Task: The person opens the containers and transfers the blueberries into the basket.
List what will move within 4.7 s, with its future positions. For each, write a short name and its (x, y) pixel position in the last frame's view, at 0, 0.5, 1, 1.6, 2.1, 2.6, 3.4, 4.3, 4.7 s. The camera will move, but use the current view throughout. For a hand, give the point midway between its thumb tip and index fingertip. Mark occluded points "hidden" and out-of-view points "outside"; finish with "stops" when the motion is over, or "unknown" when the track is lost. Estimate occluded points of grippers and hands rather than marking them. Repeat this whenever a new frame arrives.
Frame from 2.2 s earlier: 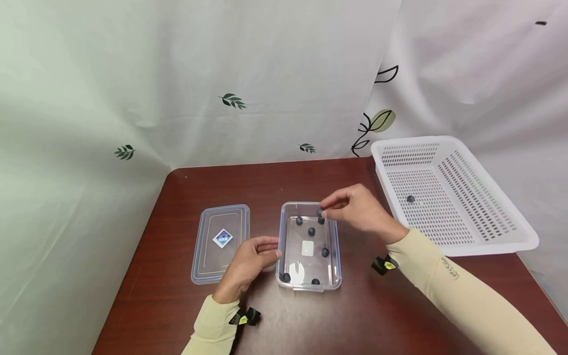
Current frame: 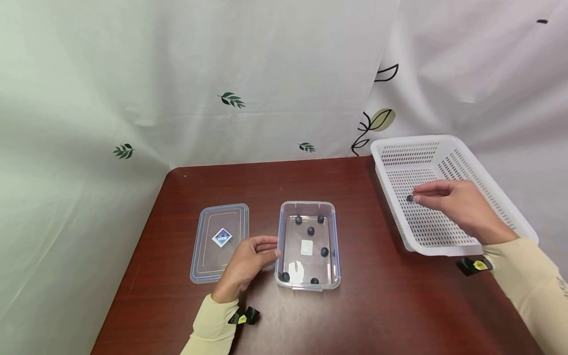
blueberry: (285, 277) (285, 277) (285, 277) (285, 277) (285, 277) (286, 277) (286, 258) (343, 201) (386, 190)
right hand: (412, 196) (358, 210) (315, 236) (284, 267) (282, 275) (282, 283) (282, 262) (341, 202) (385, 189)

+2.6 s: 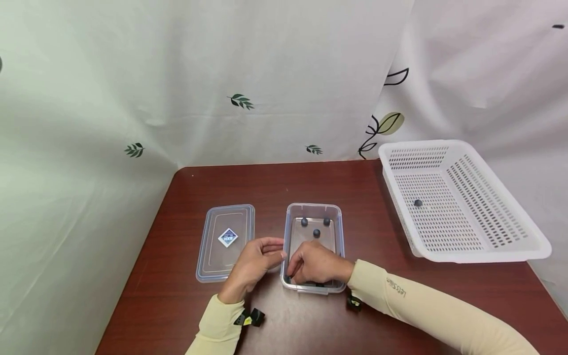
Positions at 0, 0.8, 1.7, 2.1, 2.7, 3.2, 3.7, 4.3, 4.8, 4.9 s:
blueberry: (291, 279) (292, 260) (351, 205) (395, 194) (432, 205) (428, 235) stops
right hand: (288, 285) (288, 263) (348, 204) (393, 193) (430, 204) (434, 209) (422, 197) (363, 199) (318, 217) (314, 219)

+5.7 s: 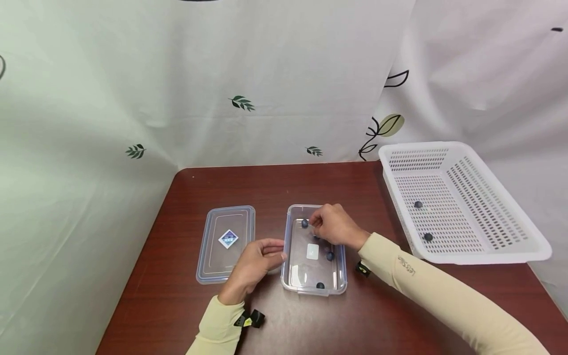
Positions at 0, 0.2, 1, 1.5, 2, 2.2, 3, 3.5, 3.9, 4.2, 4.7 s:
blueberry: (317, 236) (317, 236) (314, 233) (311, 217) (347, 195) (376, 187) (447, 192) (428, 215) stops
right hand: (310, 229) (309, 231) (307, 233) (308, 217) (346, 194) (377, 186) (447, 191) (454, 194) (432, 190) (378, 201) (319, 234)

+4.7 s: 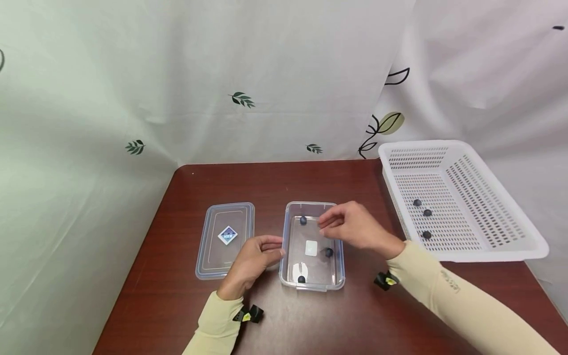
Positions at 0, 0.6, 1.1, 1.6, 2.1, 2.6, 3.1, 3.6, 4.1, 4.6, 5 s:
blueberry: (301, 280) (301, 280) (301, 280) (300, 279) (299, 279) (295, 258) (313, 222) (374, 193) (431, 189) (443, 204) (430, 230)
right hand: (318, 231) (297, 262) (294, 275) (296, 282) (297, 283) (291, 261) (311, 223) (374, 191) (433, 185) (448, 199) (447, 200)

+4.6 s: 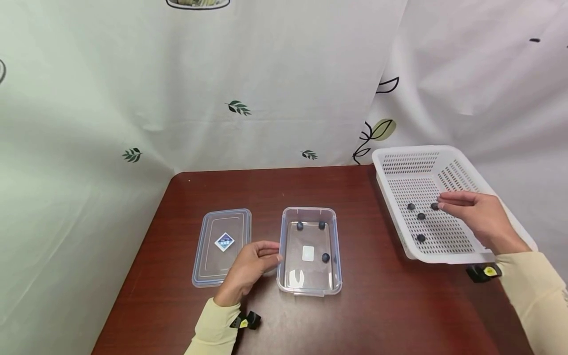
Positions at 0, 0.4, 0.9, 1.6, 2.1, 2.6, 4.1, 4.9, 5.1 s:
blueberry: (435, 206) (423, 232) stops
blueberry: (326, 257) (326, 257) (326, 257) (326, 257) (326, 257) hidden (324, 214) (410, 189) (425, 196)
right hand: (440, 202) (439, 202) (394, 202) (315, 243) (319, 257) (323, 261) (322, 217) (412, 186) (429, 191)

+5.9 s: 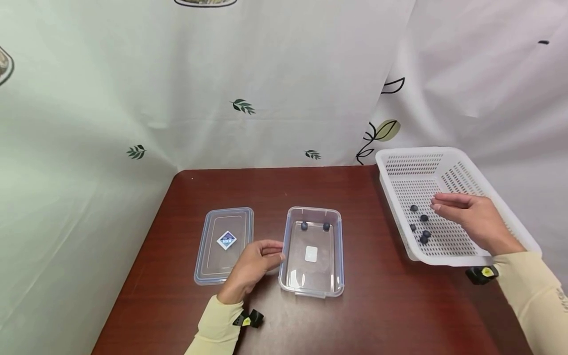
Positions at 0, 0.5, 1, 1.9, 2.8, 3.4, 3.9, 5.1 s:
blueberry: (304, 226) (304, 226) (304, 226) (304, 226) (304, 226) (303, 227) (299, 227) (335, 196)
right hand: (435, 203) (413, 194) (366, 195) (310, 220) (298, 225) (296, 227) (295, 229) (334, 197)

